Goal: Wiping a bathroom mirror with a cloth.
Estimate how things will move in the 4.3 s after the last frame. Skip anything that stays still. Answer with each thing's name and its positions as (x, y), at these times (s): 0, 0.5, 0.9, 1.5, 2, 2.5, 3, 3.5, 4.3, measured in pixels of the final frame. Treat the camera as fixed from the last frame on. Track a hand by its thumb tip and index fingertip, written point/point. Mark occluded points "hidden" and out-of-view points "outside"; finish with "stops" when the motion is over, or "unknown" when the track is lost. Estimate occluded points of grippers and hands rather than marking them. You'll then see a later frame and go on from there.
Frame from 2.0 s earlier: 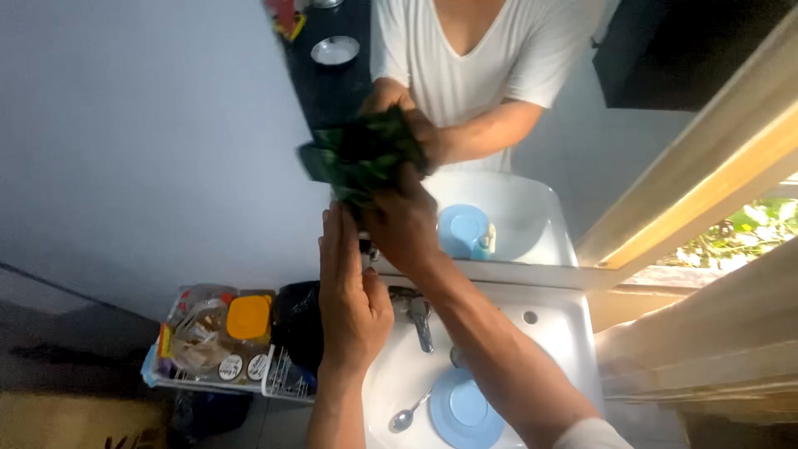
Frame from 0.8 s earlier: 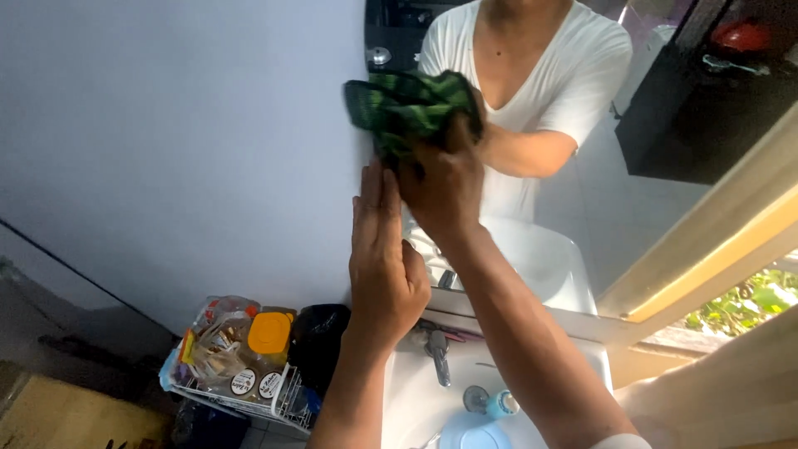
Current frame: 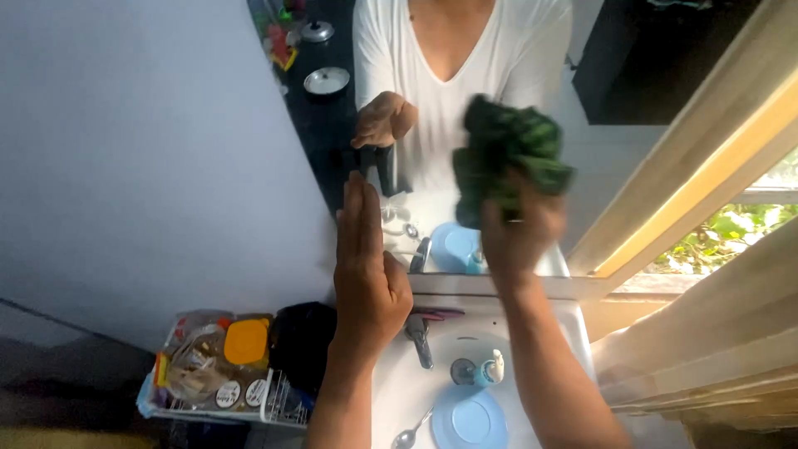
green patterned cloth: (511, 160) (479, 179) (459, 174) (490, 170) (486, 177) (467, 186) (363, 193) (353, 197) (350, 212)
left hand: (383, 255)/(369, 183) (403, 268)/(400, 201) (432, 265)/(428, 203) (466, 266)/(475, 203) (451, 263)/(447, 201) (380, 277)/(359, 216) (365, 279)/(340, 220) stops
right hand: (492, 191)/(498, 178) (474, 214)/(478, 195) (452, 213)/(458, 190) (478, 207)/(487, 188) (476, 212)/(482, 192) (453, 213)/(458, 197) (364, 232)/(363, 215) (356, 236)/(352, 230) (350, 252)/(348, 242)

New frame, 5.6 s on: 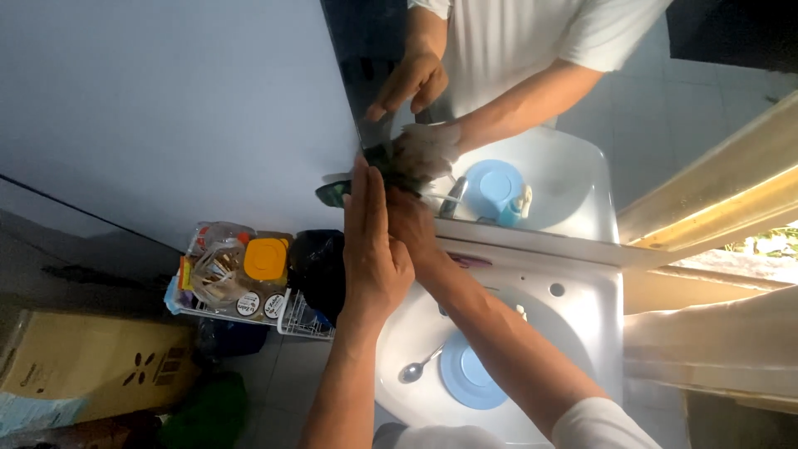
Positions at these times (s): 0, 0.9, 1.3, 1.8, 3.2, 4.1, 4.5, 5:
green patterned cloth: (384, 172) (441, 176) (433, 128) (495, 128) (529, 122) (350, 113) (392, 94) (433, 90)
left hand: (389, 236)/(370, 168) (415, 236)/(407, 167) (420, 235)/(417, 163) (443, 237)/(449, 158) (478, 242)/(502, 165) (359, 255)/(335, 178) (361, 254)/(339, 171) (369, 248)/(350, 169)
right hand: (368, 218)/(368, 204) (419, 220)/(424, 201) (422, 176)/(430, 149) (470, 170)/(491, 136) (499, 167)/(521, 139) (351, 168)/(360, 159) (386, 136)/(389, 101) (426, 137)/(431, 99)

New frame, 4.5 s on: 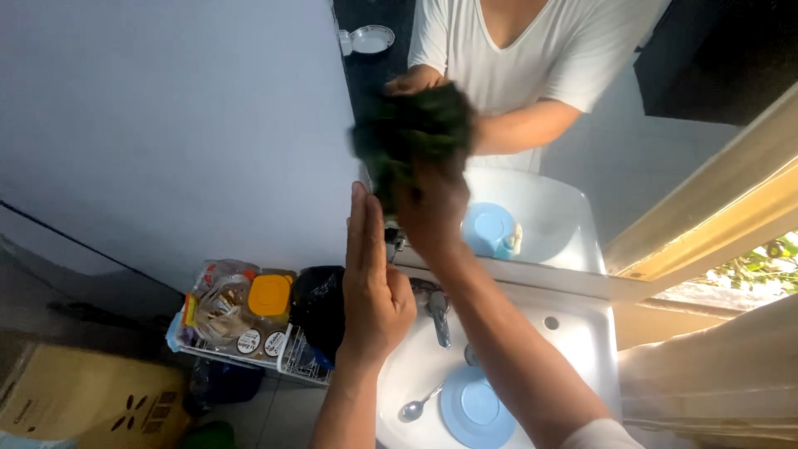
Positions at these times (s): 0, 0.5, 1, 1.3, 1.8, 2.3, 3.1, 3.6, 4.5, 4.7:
green patterned cloth: (409, 135) (445, 132) (555, 159) (627, 171) (776, 187) outside outside outside outside outside
left hand: (381, 269)/(368, 194) (388, 264)/(379, 191) (477, 257)/(498, 185) (546, 262)/(589, 189) (593, 273)/(653, 195) (627, 271)/(707, 194) (648, 277)/(737, 194) (683, 253)/(793, 160) (685, 228)/outside (693, 241)/outside
right hand: (403, 169)/(407, 140) (437, 170)/(443, 139) (542, 191)/(558, 173) (601, 199)/(626, 179) (766, 206)/outside outside outside outside outside outside

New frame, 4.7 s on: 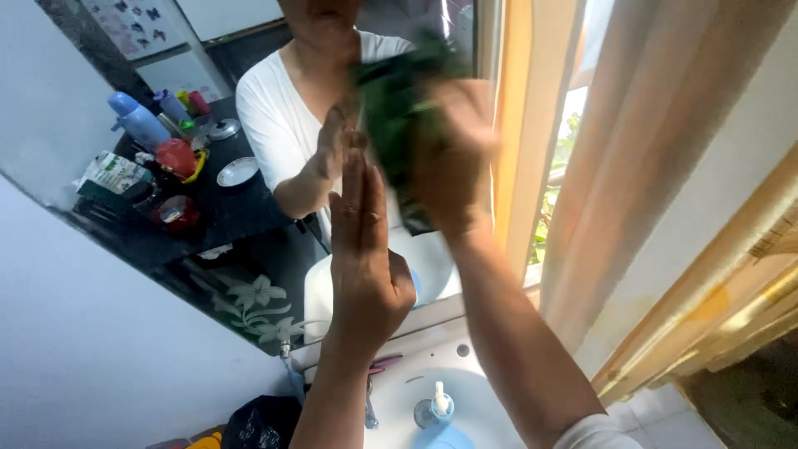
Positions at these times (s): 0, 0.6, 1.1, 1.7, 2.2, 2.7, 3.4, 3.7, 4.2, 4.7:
green patterned cloth: (409, 115) (411, 169) (433, 199) (451, 206) (444, 199) (440, 218) (449, 229) (485, 234) (479, 232) (483, 227)
left hand: (383, 257)/(368, 166) (394, 265)/(386, 190) (426, 274)/(427, 216) (428, 284)/(427, 221) (427, 284)/(426, 224) (427, 292)/(420, 228) (431, 291)/(431, 230) (432, 291)/(428, 231) (447, 302)/(438, 243) (467, 299)/(467, 250)
right hand: (426, 116)/(420, 88) (409, 198)/(412, 174) (449, 221)/(460, 207) (467, 218)/(474, 200) (440, 230)/(456, 198) (449, 240)/(459, 224) (466, 252)/(471, 232) (506, 242)/(512, 225) stops

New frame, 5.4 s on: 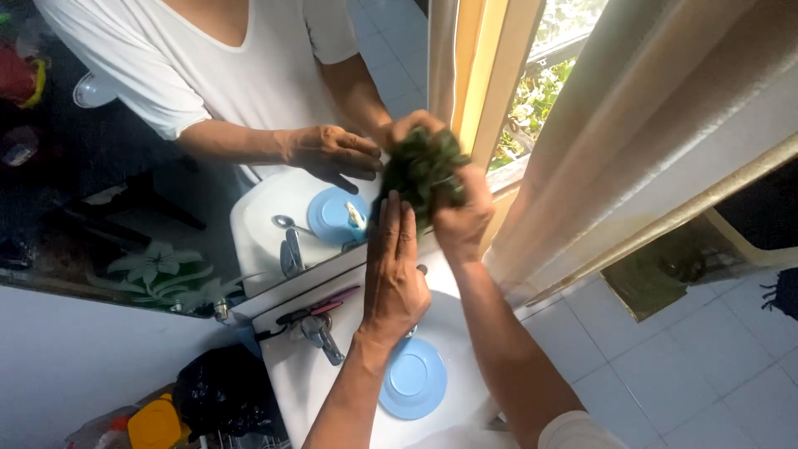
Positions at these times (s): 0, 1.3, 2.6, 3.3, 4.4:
green patterned cloth: (421, 172) (377, 207) (425, 205) (449, 196) (437, 202)
left hand: (409, 265)/(403, 201) (407, 263)/(400, 206) (393, 277)/(385, 216) (409, 273)/(406, 221) (417, 280)/(411, 220)
right hand: (439, 188)/(443, 172) (397, 212)/(409, 208) (446, 211)/(451, 201) (470, 201)/(474, 188) (465, 210)/(464, 197)

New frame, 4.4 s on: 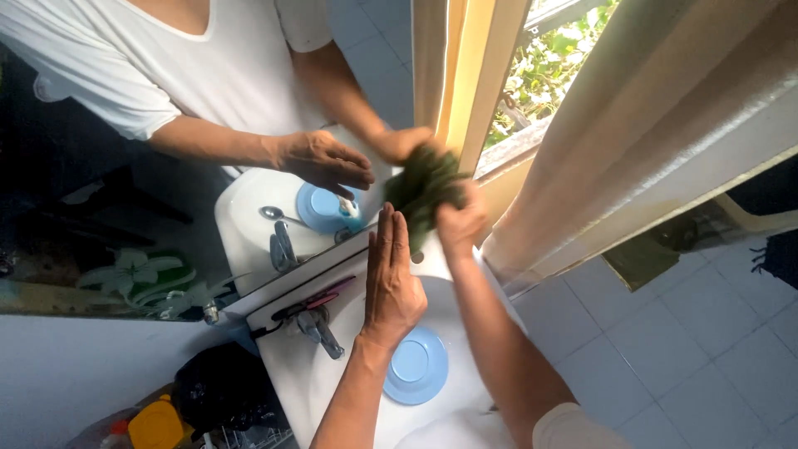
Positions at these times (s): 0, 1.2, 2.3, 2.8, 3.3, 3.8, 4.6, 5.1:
green patterned cloth: (421, 190) (400, 156) (393, 206) (398, 199) (402, 205) (340, 227) (347, 213) (340, 212)
left hand: (404, 272)/(394, 212) (405, 270)/(391, 210) (386, 279)/(363, 222) (363, 293)/(336, 241) (341, 304)/(309, 253) (324, 309)/(287, 258) (310, 317)/(273, 269) (313, 316)/(277, 270)
right hand: (450, 197)/(449, 183) (435, 167)/(435, 157) (405, 216)/(416, 198) (416, 210)/(415, 195) (416, 198)/(419, 186) (363, 248)/(358, 222) (378, 233)/(374, 214) (351, 248)/(356, 204)

